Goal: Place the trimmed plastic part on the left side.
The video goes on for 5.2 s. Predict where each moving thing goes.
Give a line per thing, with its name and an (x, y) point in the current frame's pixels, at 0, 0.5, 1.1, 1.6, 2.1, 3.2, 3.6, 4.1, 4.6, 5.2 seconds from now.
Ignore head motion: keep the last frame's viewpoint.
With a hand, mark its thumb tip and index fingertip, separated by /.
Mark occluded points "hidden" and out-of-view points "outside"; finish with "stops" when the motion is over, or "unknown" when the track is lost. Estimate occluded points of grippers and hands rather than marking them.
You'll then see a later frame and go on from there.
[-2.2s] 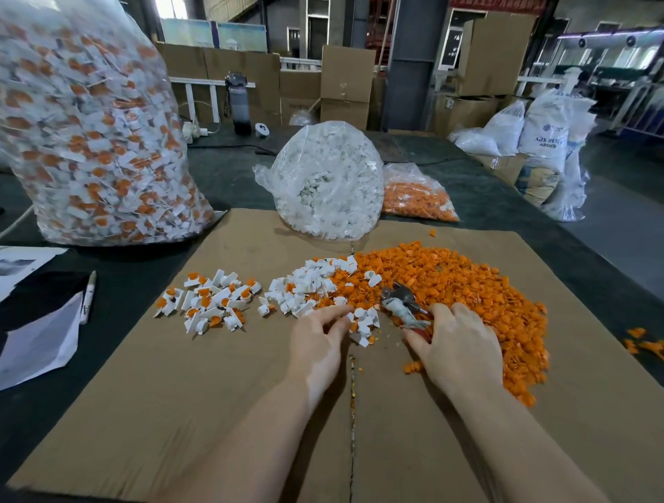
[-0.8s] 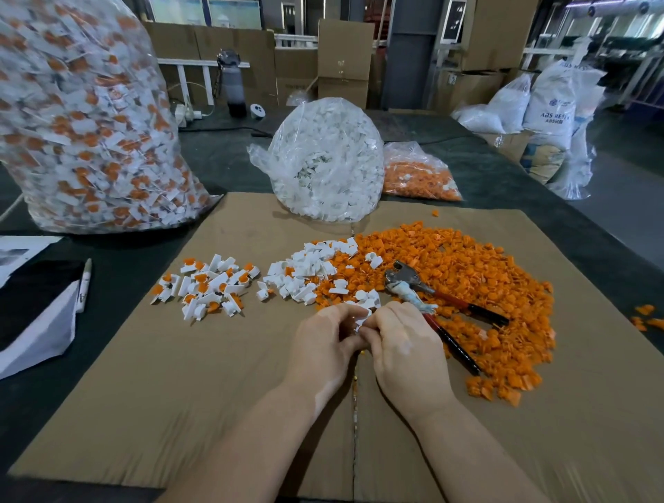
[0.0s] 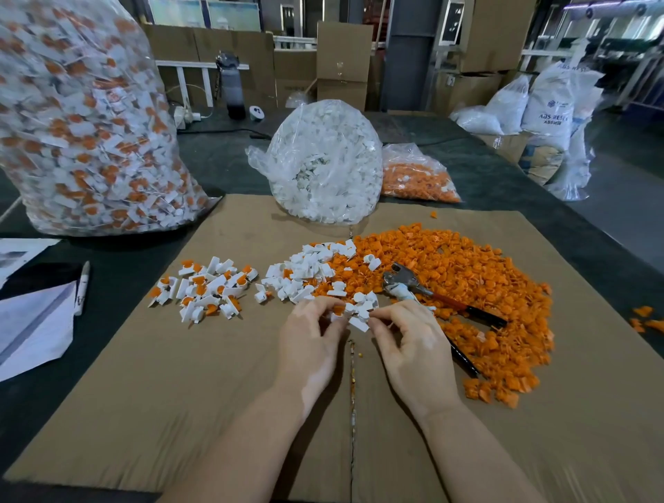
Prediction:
combined white and orange plastic part: (337, 311) (260, 296) hidden hidden hidden hidden hidden hidden hidden hidden
bunch of white plastic parts: (304, 272) (304, 272) (315, 266) (325, 268) (324, 270) stops
small white plastic part: hidden hidden hidden hidden hidden (341, 305) (341, 314) (338, 312) (351, 314) (353, 320)
left hand: (345, 309)/(344, 297) (260, 293)/(266, 285) (300, 269)/(286, 244) (323, 281)/(318, 264) (332, 292)/(329, 270) (343, 307)/(347, 301) (349, 317)/(345, 322) (347, 313)/(346, 308) (357, 318)/(359, 314) (359, 324)/(358, 325)
right hand: (372, 323)/(374, 320) (375, 322)/(376, 323) (380, 324)/(378, 320) (383, 330)/(378, 323) (385, 331)/(382, 319) (361, 328)/(359, 319) (349, 354)/(351, 347) (363, 325)/(364, 324) (369, 319)/(366, 318) (366, 326)/(375, 337)

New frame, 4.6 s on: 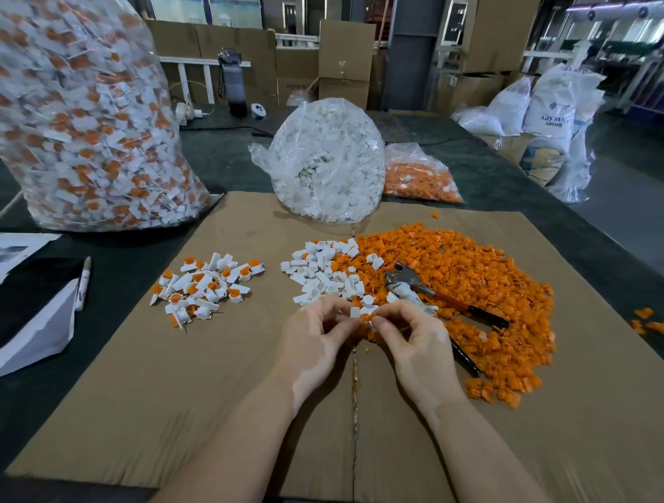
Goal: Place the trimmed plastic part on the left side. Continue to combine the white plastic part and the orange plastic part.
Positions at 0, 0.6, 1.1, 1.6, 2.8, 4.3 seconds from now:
red and black pliers with taped jaw: (431, 304) (431, 304) (431, 304) (431, 304) (398, 301) (425, 310)
small white plastic part: (354, 313) (356, 319) (354, 314) (354, 315) (346, 290) (348, 299)
left hand: (359, 317)/(362, 313) (361, 323)/(361, 324) (353, 317)/(355, 312) (356, 316)/(359, 312) (344, 289)/(347, 294) (347, 292)/(345, 286)
right hand: (372, 318)/(369, 317) (368, 325)/(378, 336) (362, 326)/(365, 302) (362, 325)/(357, 305) (389, 300)/(396, 321) (405, 309)/(437, 295)

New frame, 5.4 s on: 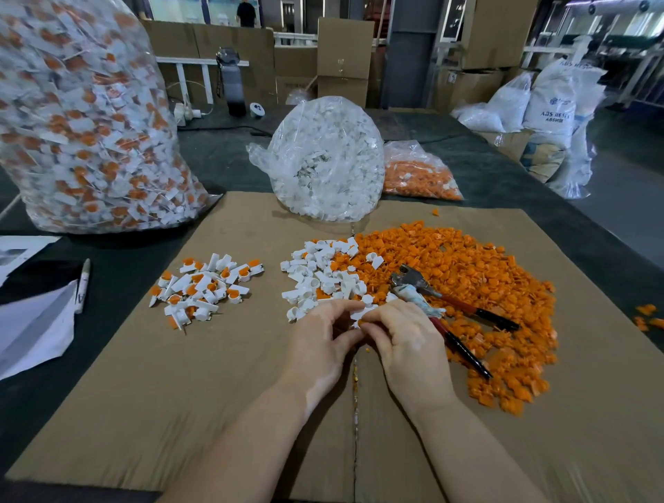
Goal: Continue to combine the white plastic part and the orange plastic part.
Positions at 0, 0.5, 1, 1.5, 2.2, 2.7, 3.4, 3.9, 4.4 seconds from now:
small white plastic part: (358, 317) (357, 316) (356, 313) (256, 297) (258, 300) stops
small orange plastic part: hidden (360, 322) (357, 315) (261, 295) (265, 301) (268, 305) stops
small white plastic part: hidden hidden hidden hidden (301, 313) (360, 311) (354, 307) (364, 321) (352, 311)
left hand: (365, 324)/(367, 299) (362, 323)/(365, 301) (360, 317)/(366, 296) (254, 296)/(260, 284) (306, 312)/(302, 304) (365, 312)/(361, 314) (356, 311)/(358, 306) (367, 325)/(371, 319) (349, 320)/(357, 302)
right hand: (367, 323)/(368, 325) (370, 321)/(369, 320) (368, 319)/(367, 315) (381, 325)/(378, 321) (364, 336)/(361, 330) (379, 311)/(374, 302) (370, 319)/(368, 315) (375, 329)/(380, 330) (371, 317)/(367, 304)

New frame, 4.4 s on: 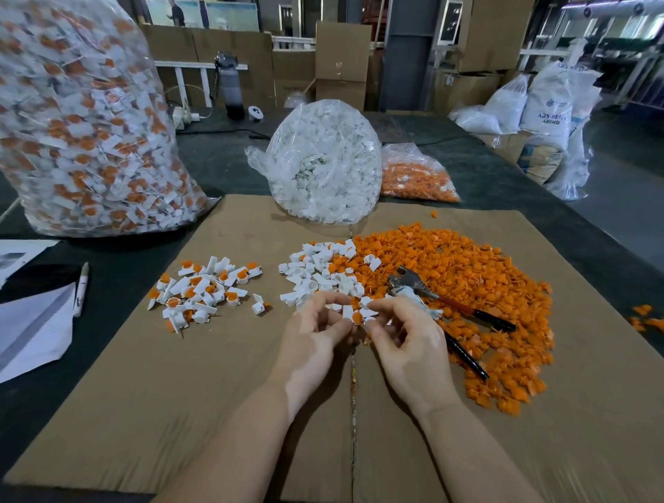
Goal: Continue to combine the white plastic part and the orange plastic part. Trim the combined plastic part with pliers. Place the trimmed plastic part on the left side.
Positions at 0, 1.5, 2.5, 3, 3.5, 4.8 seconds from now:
red and black pliers with taped jaw: (432, 310) (429, 311) (380, 319) (380, 314) (417, 307) (423, 306)
small white plastic part: (350, 313) (347, 306) (329, 280) (329, 283) (347, 306) (238, 292)
small orange plastic part: (357, 317) (354, 306) (334, 282) (342, 298) (350, 315) hidden
left hand: (347, 322)/(355, 304) (348, 304)/(348, 293) (330, 282)/(328, 276) (331, 285)/(328, 276) (339, 299)/(355, 287) (248, 287)/(257, 278)
right hand: (368, 319)/(365, 306) (428, 320)/(447, 299) (367, 317)/(375, 343) (359, 311)/(388, 332) (399, 306)/(435, 291) (374, 336)/(378, 333)

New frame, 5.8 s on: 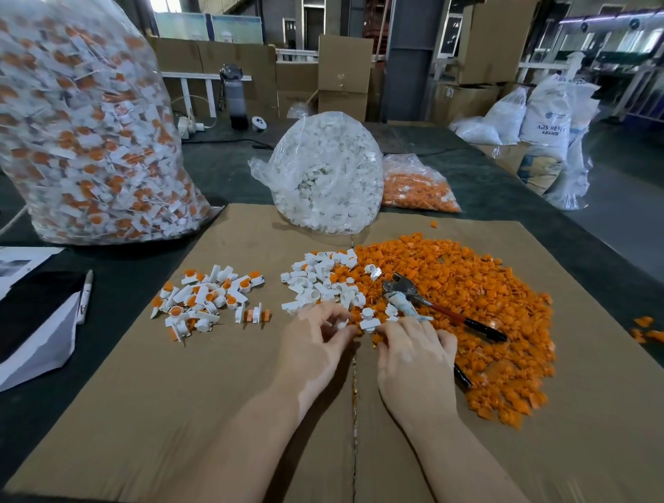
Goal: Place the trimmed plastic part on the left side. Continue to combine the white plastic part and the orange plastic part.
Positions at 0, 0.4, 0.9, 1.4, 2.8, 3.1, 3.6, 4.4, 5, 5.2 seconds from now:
red and black pliers with taped jaw: (423, 316) (423, 316) (423, 316) (423, 316) (417, 312) (420, 318) (387, 321) (377, 331) (418, 316) (418, 315)
small white plastic part: (341, 325) (346, 321) (351, 324) (357, 330) (343, 318) (343, 315) (337, 301) (330, 302) (343, 313) (349, 318)
small orange plastic part: hidden (371, 332) (364, 330) (364, 335) (354, 322) (353, 318) (344, 303) (346, 312) (348, 318) (352, 325)
left hand: (355, 322)/(356, 317) (352, 318)/(355, 309) (351, 326)/(356, 321) (356, 330)/(361, 331) (352, 321)/(352, 312) (349, 317)/(349, 308) (342, 304)/(340, 296) (329, 304)/(326, 296) (339, 306)/(342, 286) (344, 312)/(350, 288)
right hand: (392, 355)/(388, 342) (377, 340)/(378, 333) (367, 340)/(378, 347) (364, 345)/(376, 354) (417, 311)/(443, 289) (419, 322)/(447, 297) (374, 323)/(393, 355) (362, 328)/(384, 346) (401, 315)/(438, 302) (401, 319)/(426, 297)

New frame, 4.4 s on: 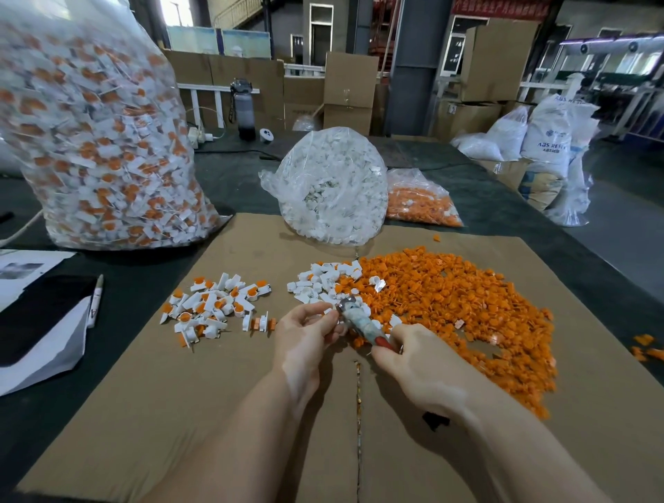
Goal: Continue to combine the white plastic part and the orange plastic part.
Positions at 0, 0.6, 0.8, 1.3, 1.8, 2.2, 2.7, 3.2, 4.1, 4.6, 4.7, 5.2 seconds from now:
red and black pliers with taped jaw: (382, 341) (422, 328) (421, 327) (427, 328) stops
small white plastic part: (335, 312) (348, 323) (354, 328) (359, 336) (357, 341) (355, 339) (260, 316) hidden hidden hidden hidden hidden
small orange plastic part: (351, 322) (353, 328) (356, 335) (361, 343) (358, 348) (312, 330) (264, 311) hidden hidden hidden hidden hidden
small white plastic part: hidden hidden hidden hidden hidden hidden hidden (297, 316) (335, 334) hidden hidden hidden
left hand: (335, 314)/(332, 306) (344, 316)/(348, 297) (349, 322)/(356, 299) (371, 351)/(370, 323) (363, 354)/(369, 331) (360, 343)/(366, 325) (264, 317)/(262, 294) (302, 311)/(297, 302) (349, 331)/(350, 321) (370, 336)/(371, 332) (370, 341)/(374, 331) (370, 348)/(375, 333)
right hand: (368, 338)/(388, 356) (404, 326)/(441, 315) (405, 330)/(429, 309) (371, 344)/(370, 342) (366, 352)/(366, 350) (365, 345)/(370, 345) (388, 348)/(397, 351) (382, 357)/(382, 353) (379, 353)/(380, 339) (374, 347)/(371, 337) stops

